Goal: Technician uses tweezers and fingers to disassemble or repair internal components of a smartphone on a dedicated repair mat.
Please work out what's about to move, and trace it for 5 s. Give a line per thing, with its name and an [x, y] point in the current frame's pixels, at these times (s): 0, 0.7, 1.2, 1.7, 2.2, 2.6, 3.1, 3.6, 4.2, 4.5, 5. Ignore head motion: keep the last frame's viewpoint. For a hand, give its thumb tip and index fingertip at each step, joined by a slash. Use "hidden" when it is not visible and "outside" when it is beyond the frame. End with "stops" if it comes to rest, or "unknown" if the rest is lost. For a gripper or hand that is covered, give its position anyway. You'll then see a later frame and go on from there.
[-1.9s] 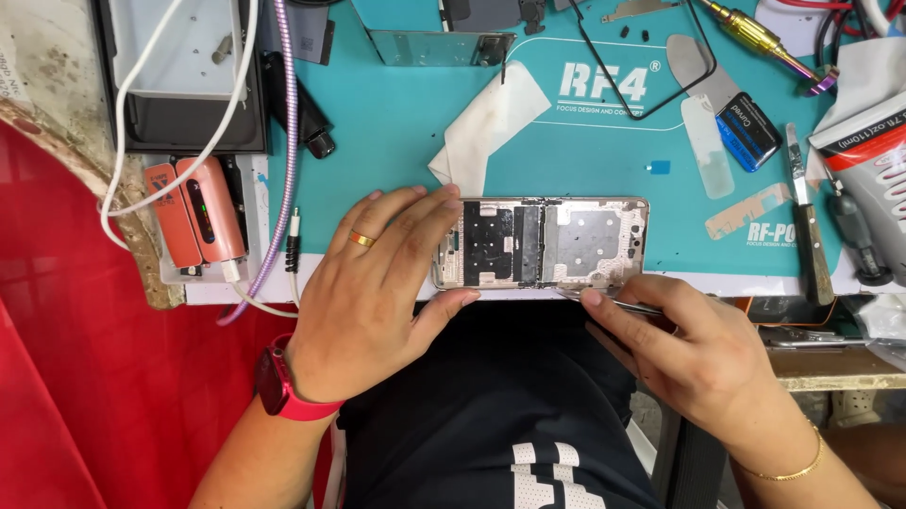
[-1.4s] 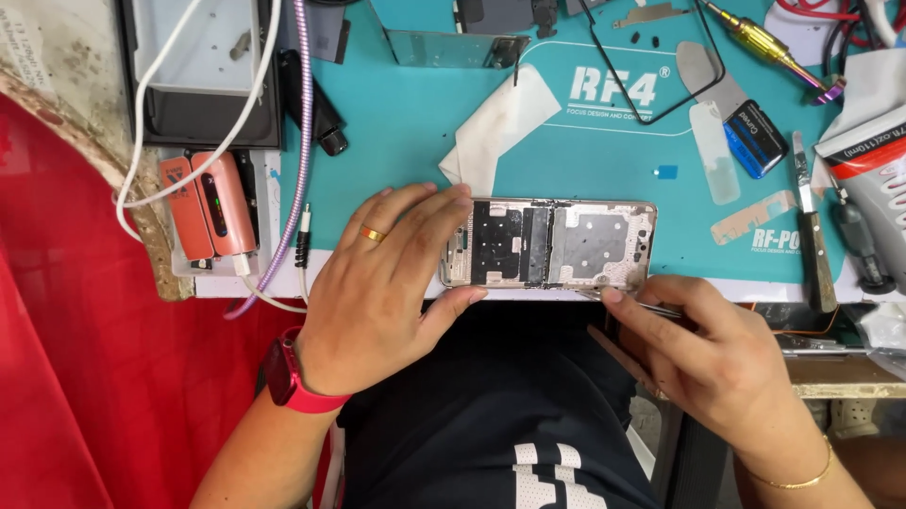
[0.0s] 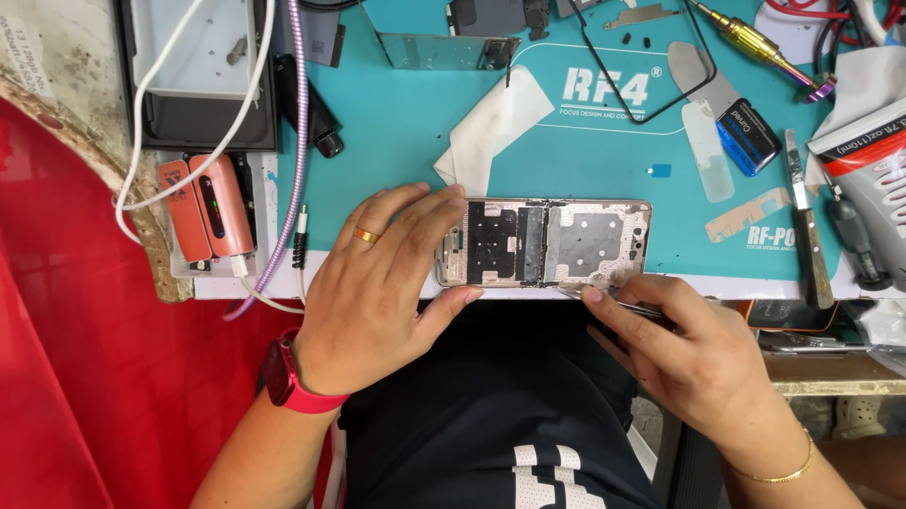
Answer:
opened foldable phone frame: [539, 243] [543, 246] [555, 239] stops
curved metal tweezers: [631, 307] [690, 288] [627, 306] [621, 292] [617, 289] [616, 290] [613, 285] [620, 287] [605, 284] [591, 281] [595, 286]
left hand: [483, 287]/[458, 209] [585, 389]/[579, 364] [496, 294]/[496, 202] [471, 278]/[491, 195] [469, 267]/[485, 195] [474, 263]/[485, 195] [480, 263]/[486, 194] [485, 263]/[488, 198] [477, 272]/[479, 205] stops
right hand: [600, 325]/[595, 293] [694, 306]/[694, 283] [599, 326]/[591, 297] [593, 313]/[586, 279] [602, 311]/[580, 280] [623, 317]/[582, 281] [615, 303]/[574, 276] [612, 308]/[579, 275] [616, 277]/[581, 281] [599, 275]/[578, 288] [588, 308]/[564, 275]

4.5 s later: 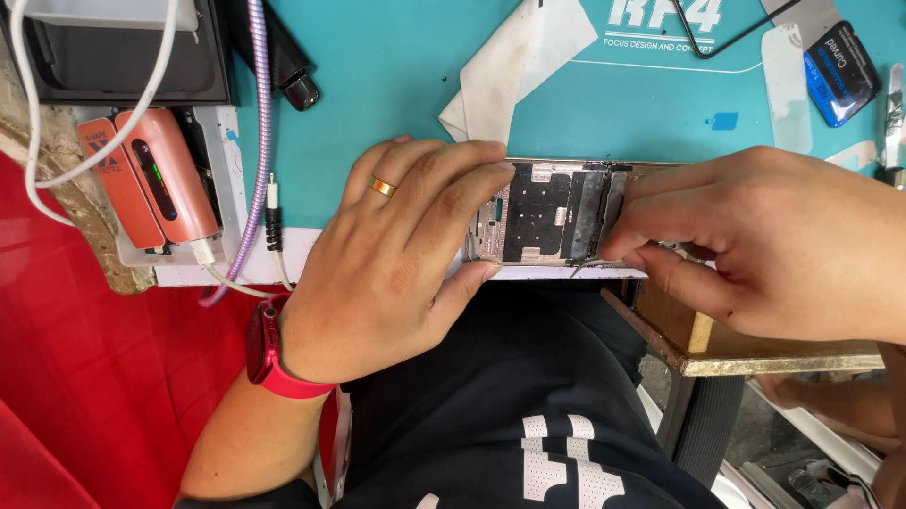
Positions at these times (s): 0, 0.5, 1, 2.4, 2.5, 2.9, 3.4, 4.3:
opened foldable phone frame: [593, 215] [595, 213] [600, 213] [597, 216] [599, 216] [599, 218] [600, 219] [618, 216]
curved metal tweezers: [630, 262] [635, 269] [641, 276] [583, 289] [595, 294] [617, 296] [571, 292] [639, 304]
left hand: [495, 254]/[502, 176] [495, 257]/[503, 183] [473, 244]/[506, 178] [478, 246]/[504, 185] [477, 246]/[504, 188] [477, 247]/[504, 187] [474, 245]/[504, 190] [471, 249]/[514, 212]
right hand: [641, 255]/[613, 270] [628, 298]/[600, 258] [643, 292]/[602, 265] [578, 296]/[537, 278] [613, 295]/[546, 279] [634, 294]/[565, 275] [586, 294]/[515, 277] [627, 314]/[585, 295]

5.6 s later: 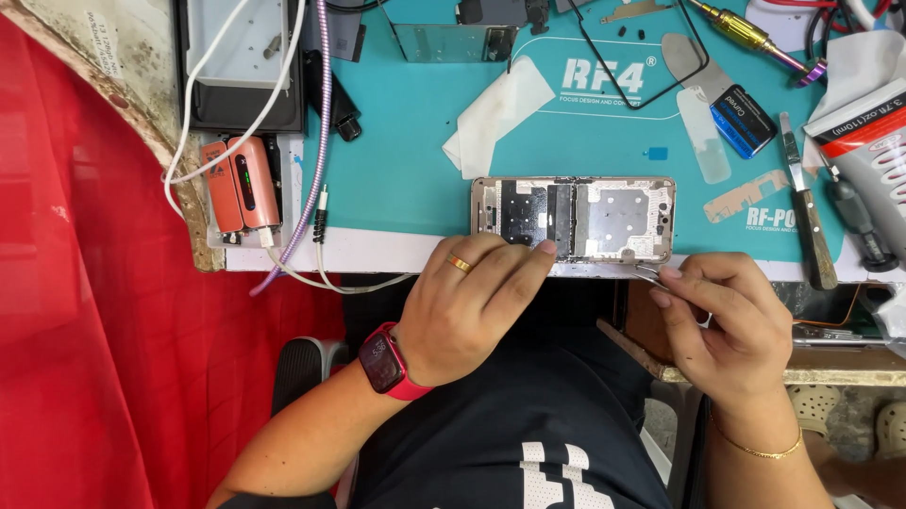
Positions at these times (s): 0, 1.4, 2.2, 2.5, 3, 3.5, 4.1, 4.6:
curved metal tweezers: [677, 287] [679, 289] [679, 291] [719, 322] [579, 291] [603, 267] [688, 278] [697, 274]
left hand: [520, 256]/[549, 247] [543, 256]/[574, 250] [509, 259]/[544, 263] [502, 266]/[546, 259] [516, 260]/[544, 253] [519, 259]/[543, 247] [531, 253]/[549, 252] [520, 232]/[551, 234]
right hand: [665, 286]/[669, 275] [666, 287]/[673, 274] [666, 287]/[673, 274] [659, 282]/[692, 256] [567, 269]/[593, 185] [571, 257]/[605, 177] [652, 270]/[668, 232] [668, 268]/[690, 221]

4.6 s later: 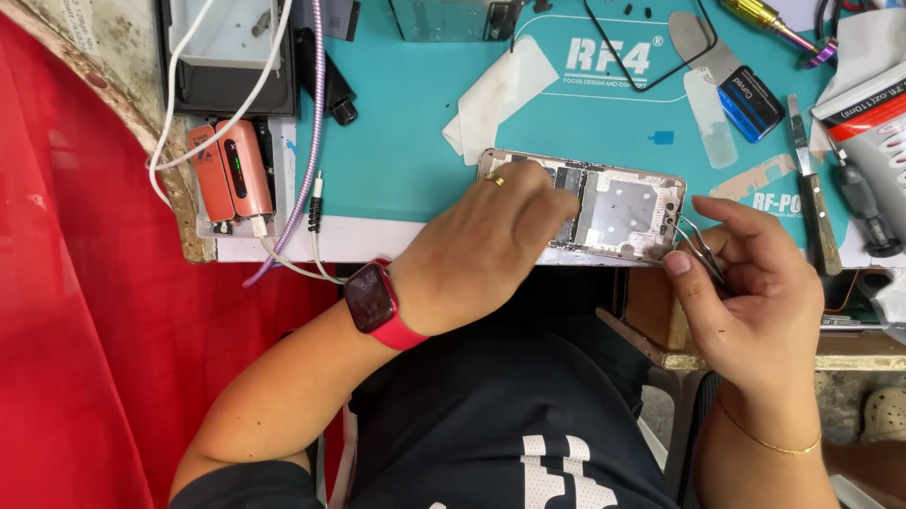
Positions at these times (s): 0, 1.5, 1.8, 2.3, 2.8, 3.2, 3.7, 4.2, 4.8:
opened foldable phone frame: [578, 208] [575, 203] [575, 203] [575, 203] [573, 204] [574, 199] [570, 193] stops
curved metal tweezers: [706, 259] [665, 259] [584, 281] [626, 249] [605, 244] hidden hidden hidden [611, 236]
left hand: [526, 216]/[559, 218] [541, 305]/[519, 322] [560, 272]/[554, 246] [544, 314]/[556, 313] [520, 228]/[528, 140] [516, 194]/[526, 142] [505, 183]/[524, 141] stops
right hand: [677, 252]/[700, 205] [662, 276]/[629, 252] [620, 308]/[604, 272] [616, 269]/[591, 241] [620, 259]/[575, 239] [600, 265]/[572, 235] [610, 240]/[574, 226] [610, 239]/[578, 231] [592, 261]/[579, 227]

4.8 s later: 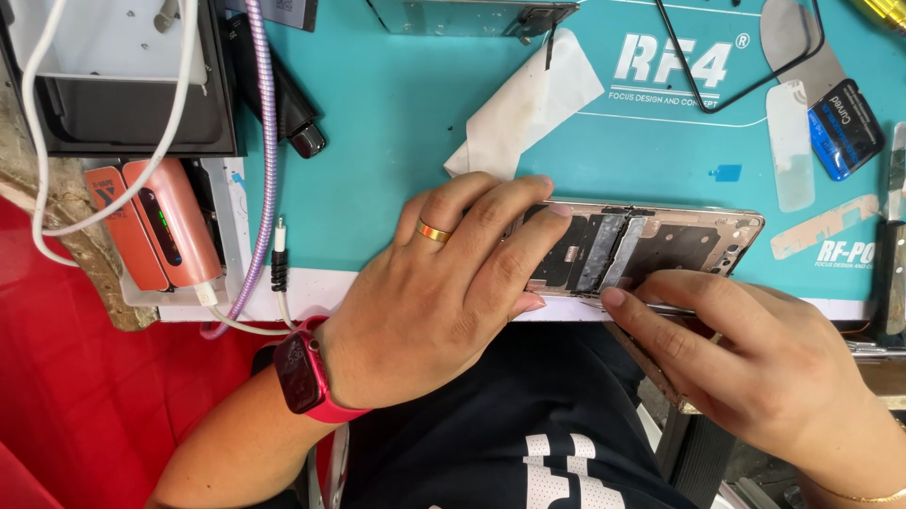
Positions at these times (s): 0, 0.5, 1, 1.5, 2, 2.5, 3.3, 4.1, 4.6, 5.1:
curved metal tweezers: [657, 308] [659, 311] hidden hidden hidden [661, 301] [675, 299] [689, 297] [678, 336] [639, 349]
left hand: [537, 257]/[561, 209] [534, 255]/[559, 209] [532, 259]/[555, 215] [531, 248]/[556, 213] [532, 249]/[552, 216] [556, 285]/[579, 254] [587, 285]/[607, 285] [588, 289]/[606, 297] [590, 293]/[598, 305] [567, 292]/[594, 311]
right hand: [629, 331]/[619, 296] [628, 334]/[617, 295] [626, 342]/[606, 297] [640, 291]/[613, 299] [635, 291]/[610, 301] [642, 288]/[623, 304] [652, 295]/[639, 310] [658, 289]/[637, 302] [626, 332]/[764, 179] [586, 312]/[717, 208]

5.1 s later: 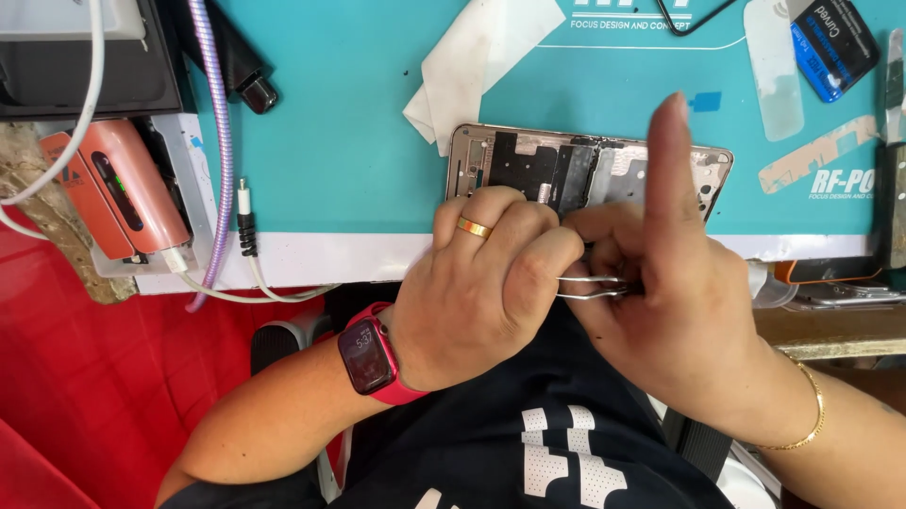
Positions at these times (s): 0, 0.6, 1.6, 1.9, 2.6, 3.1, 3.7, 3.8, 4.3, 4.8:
opened foldable phone frame: [585, 189] [584, 185] [583, 189] [582, 190] [579, 187] [578, 185] [565, 176] stops
curved metal tweezers: [616, 286] [634, 254] [670, 270] [636, 258] [611, 269] [613, 262] [623, 259] [623, 259] [611, 266] [643, 268]
left hand: [534, 227]/[561, 244] [544, 227]/[566, 239] [541, 360]/[584, 354] [506, 235]/[508, 132] [497, 226]/[494, 116] [496, 235]/[486, 119] [472, 174]/[483, 113] [467, 171]/[484, 115] [458, 168]/[489, 119] [451, 174]/[486, 123]
right hand: [565, 256]/[684, 121] [602, 254]/[645, 98] [651, 297]/[622, 255] [633, 288]/[597, 247] [633, 303]/[582, 248] [630, 320]/[585, 249] [640, 294]/[585, 245] [630, 319]/[584, 246] [636, 307]/[583, 242] [662, 284]/[599, 248]

